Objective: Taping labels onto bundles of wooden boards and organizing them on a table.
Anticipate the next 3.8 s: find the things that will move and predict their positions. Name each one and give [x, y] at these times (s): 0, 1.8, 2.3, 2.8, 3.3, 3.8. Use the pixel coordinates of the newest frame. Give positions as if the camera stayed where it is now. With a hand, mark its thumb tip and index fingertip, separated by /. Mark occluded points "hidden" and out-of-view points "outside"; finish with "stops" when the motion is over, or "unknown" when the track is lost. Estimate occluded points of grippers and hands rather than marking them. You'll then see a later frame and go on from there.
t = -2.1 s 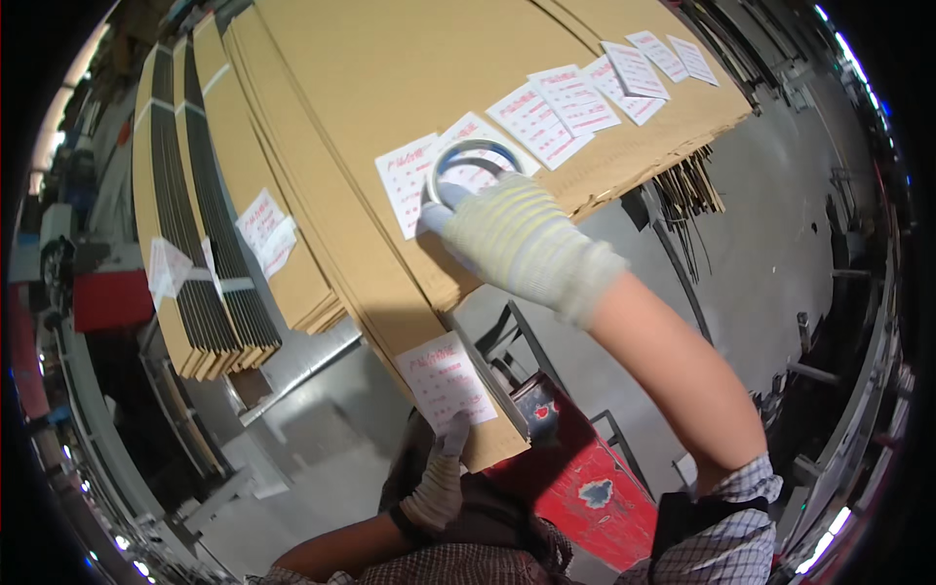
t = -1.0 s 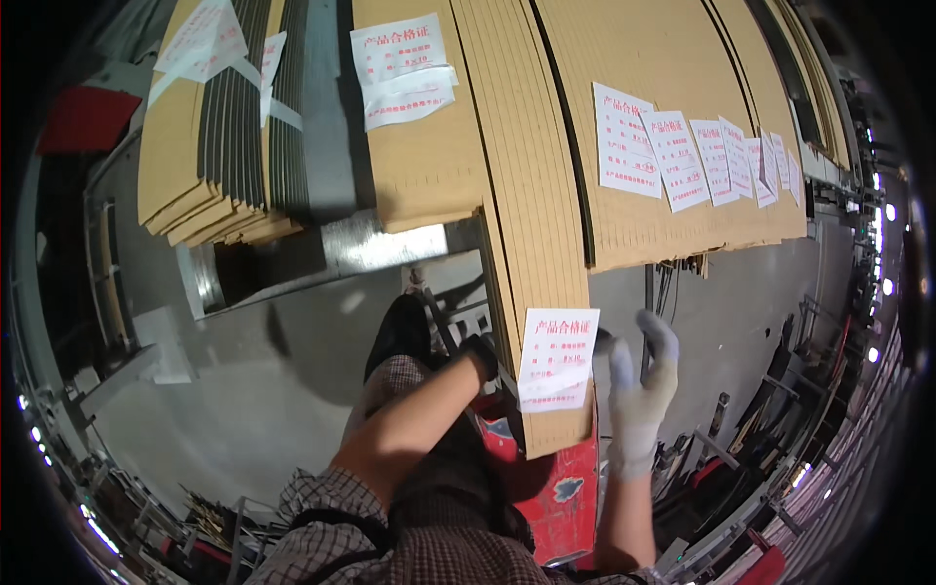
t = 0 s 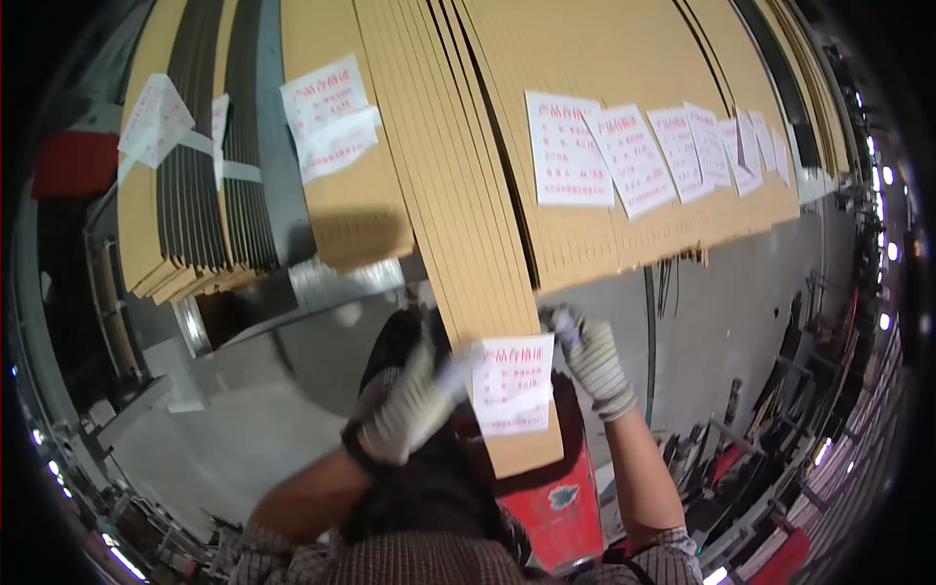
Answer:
roll of white tape: [560, 322] hidden [481, 425] [551, 317] [573, 364] [596, 356]
bundle of long tan boards: [465, 234] [498, 355] [496, 340] [490, 351] [538, 484] [544, 479]
white label with red print: [513, 383] [525, 551] [561, 563] [554, 545] hidden hidden
left hand: [480, 342]/[491, 314] [474, 327]/[488, 316] [469, 405]/[472, 403] [464, 327]/[458, 294] [522, 416]/[484, 356] [476, 408]/[476, 388]
right hand: [549, 318]/[545, 325] [555, 351]/[593, 317] [459, 491]/[449, 456] [547, 337]/[546, 351] [522, 406]/[552, 358] [571, 381]/[575, 370]

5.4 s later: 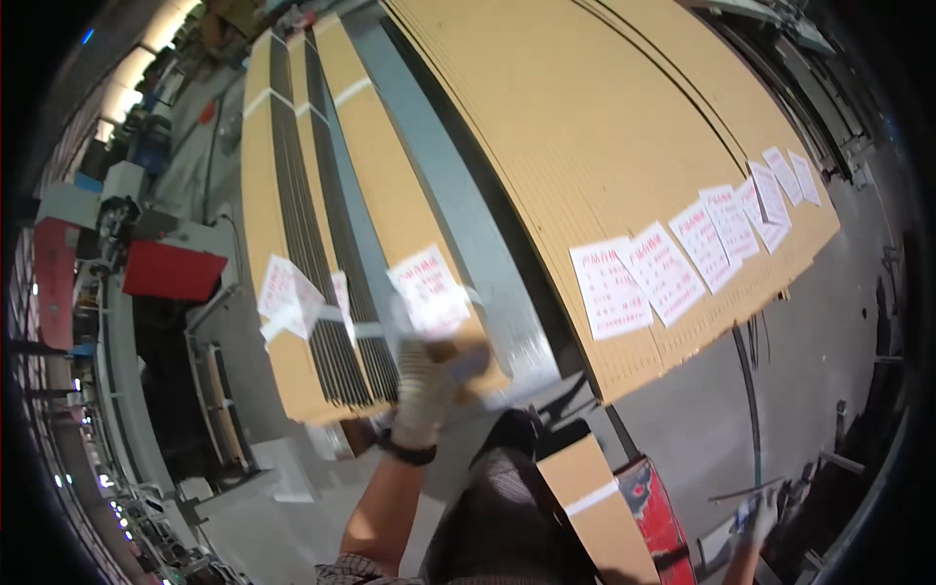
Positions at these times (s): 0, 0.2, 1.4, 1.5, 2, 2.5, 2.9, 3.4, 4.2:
roll of white tape: [749, 515] hidden hidden hidden hidden [539, 516] [653, 507] [621, 381] [721, 410]
bundle of long tan boards: [614, 541] [614, 541] outside outside outside [346, 242] [334, 226] stops
bundle of long tan boards: hidden hidden hidden hidden hidden [553, 173] [553, 173] [531, 175] [552, 310]
bundle of long tan boards: [392, 190] [405, 144] [421, 154] stops
white label with red print: hidden hidden outside outside hidden outside [362, 320] stops
white label with red print: [610, 288] [610, 288] [610, 288] [610, 288] [610, 288] [610, 288] [610, 288] [552, 297] [606, 429]
left hand: [488, 355]/[480, 326] [501, 297]/[443, 240] outside/[499, 574] outside/[507, 576] outside [438, 362]/[427, 346] [576, 373]/[574, 323] [563, 317]/[550, 306] [586, 494]/[560, 461]
right hand: [762, 491]/[759, 485] outside outside [535, 570]/[532, 553] outside [524, 544]/[519, 521] [651, 497]/[653, 506] [653, 362]/[619, 367] [692, 462]/[685, 429]

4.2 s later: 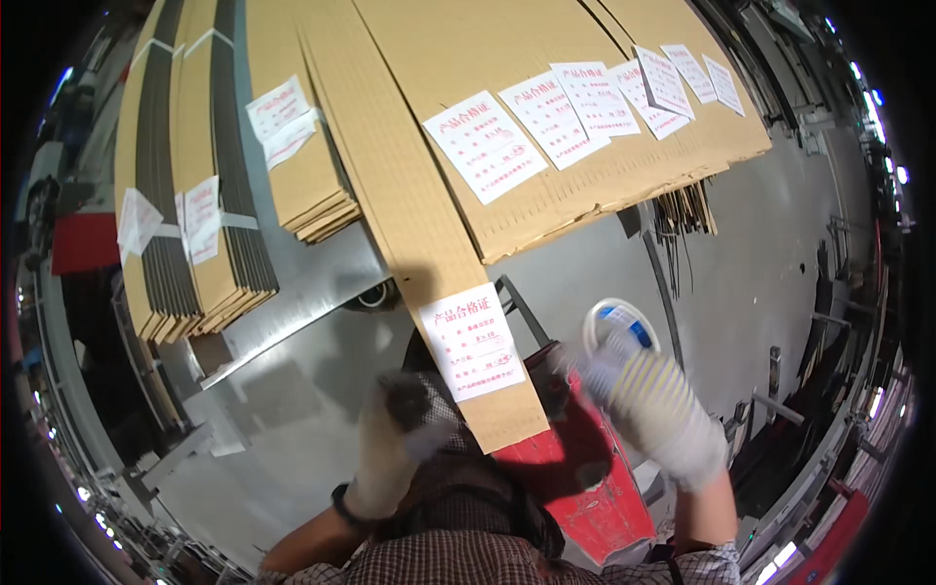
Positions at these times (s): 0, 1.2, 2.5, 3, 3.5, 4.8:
roll of white tape: [620, 333] [438, 366] [484, 436] [483, 414] [481, 395] [502, 436]
bundle of long tan boards: [402, 197] [420, 190] [470, 298] [470, 298] [465, 294] [495, 408]
white label with red print: [472, 342] [492, 327] [564, 537] [564, 537] [577, 536] hidden
left hand: [443, 418]/[419, 376] [457, 382]/[473, 364] [435, 469]/[421, 470] [482, 333]/[498, 320] [468, 368]/[486, 339] [433, 459]/[428, 465]
right hand: [575, 397]/[571, 352] [434, 462]/[432, 425] [505, 456]/[493, 437] [504, 362]/[542, 297] [473, 432]/[475, 407] [514, 459]/[502, 432]

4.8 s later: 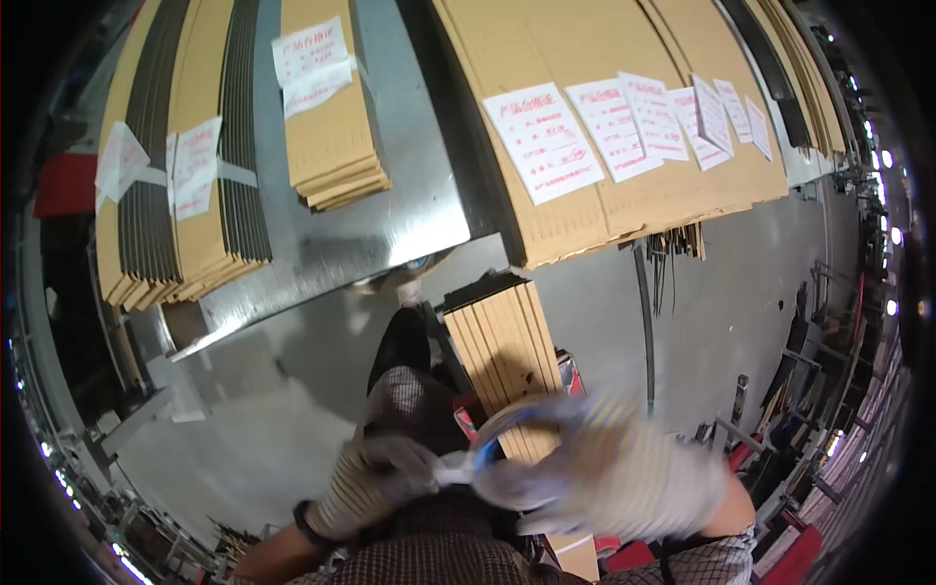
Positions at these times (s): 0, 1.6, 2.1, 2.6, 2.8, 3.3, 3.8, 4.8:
roll of white tape: [524, 453] hidden [511, 410] [572, 327] [660, 442] hidden hidden hidden
bundle of long tan boards: [526, 417] [526, 417] [526, 471] [547, 466] [560, 474] [508, 471] [430, 532] [255, 134]
white label with red print: hidden hidden hidden hidden hidden outside [432, 529] outside
left hand: [432, 467]/[425, 472] [516, 336]/[524, 328] [468, 404]/[477, 377] [504, 344]/[517, 314] [529, 433]/[568, 373] [498, 536]/[535, 516] [416, 569]/[440, 523] [267, 141]/[303, 127]
right hand: [537, 479]/[524, 449] [578, 334]/[599, 310] [473, 421]/[535, 362] [575, 334]/[582, 342] [661, 437]/[664, 420] [562, 568]/[563, 560] [499, 540]/[504, 522] [452, 525]/[445, 496]

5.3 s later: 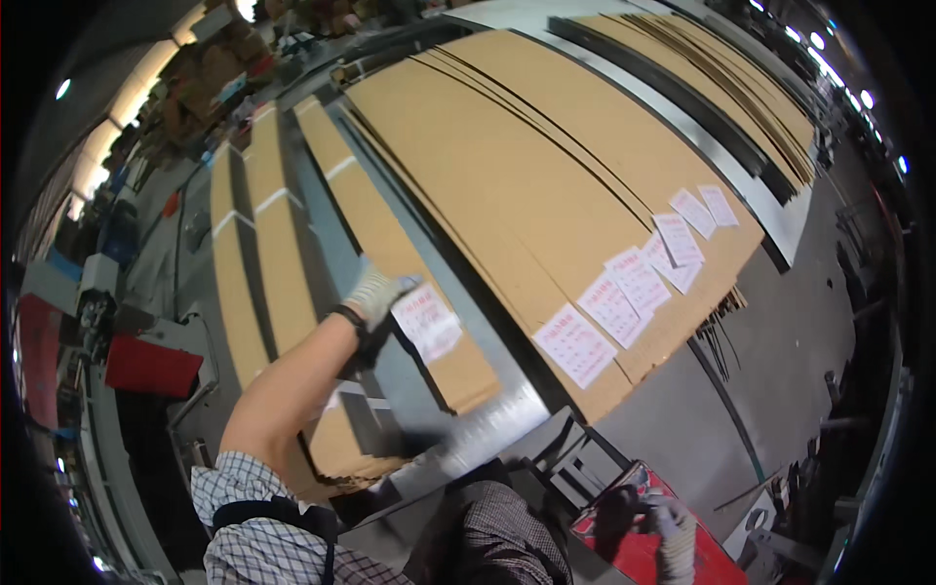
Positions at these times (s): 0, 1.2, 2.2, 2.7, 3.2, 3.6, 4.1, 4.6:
roll of white tape: [652, 516] hidden [683, 397] [566, 498] [687, 417] [652, 399] [665, 414] [658, 402]
bundle of long tan boards: [475, 234] [495, 284] [578, 353] [578, 362] [545, 365] [567, 375] [608, 421] [613, 432]
bundle of long tan boards: [377, 234] [452, 269] stops
white label with red print: [573, 345] [541, 374] [636, 449] [629, 452] [612, 452] [628, 463] [707, 548] [695, 552]
left hand: [399, 268]/[379, 238] [576, 394]/[563, 384] [597, 486]/[597, 485] [568, 487]/[577, 474] [635, 481]/[618, 445] [591, 433]/[592, 419] [621, 451]/[607, 435] [580, 442]/[585, 429]
right hand: [655, 504]/[640, 504] [619, 408]/[599, 399] [672, 432]/[673, 423] [621, 483]/[650, 430] [665, 460]/[659, 453] [642, 411]/[640, 408] [652, 429]/[658, 410] [645, 432]/[639, 424]

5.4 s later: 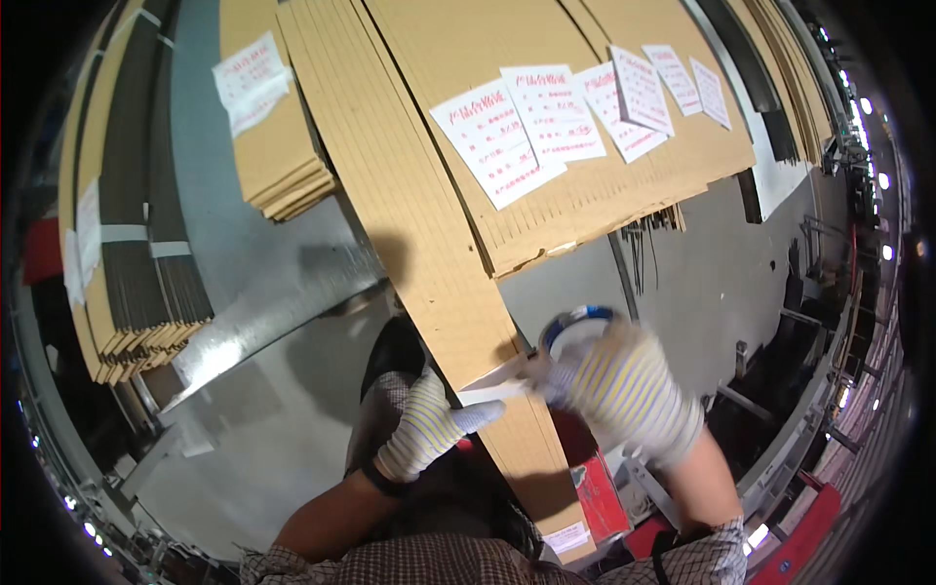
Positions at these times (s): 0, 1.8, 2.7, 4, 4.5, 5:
roll of white tape: [582, 339] [423, 449] [666, 357] hidden hidden hidden
bundle of long tan boards: [465, 322] [537, 450] [547, 459] outside outside [259, 327]
white label with red print: [566, 538] hidden hidden hidden outside [415, 514]
left hand: [504, 401]/[498, 350] [431, 442]/[434, 417] [389, 241]/[364, 162] [418, 574]/[434, 531] [479, 573]/[544, 534] [338, 238]/[358, 206]
right hand: [547, 389]/[535, 378] [492, 427]/[560, 363] [679, 362]/[681, 354] [513, 580]/[523, 566] outside [467, 495]/[447, 472]

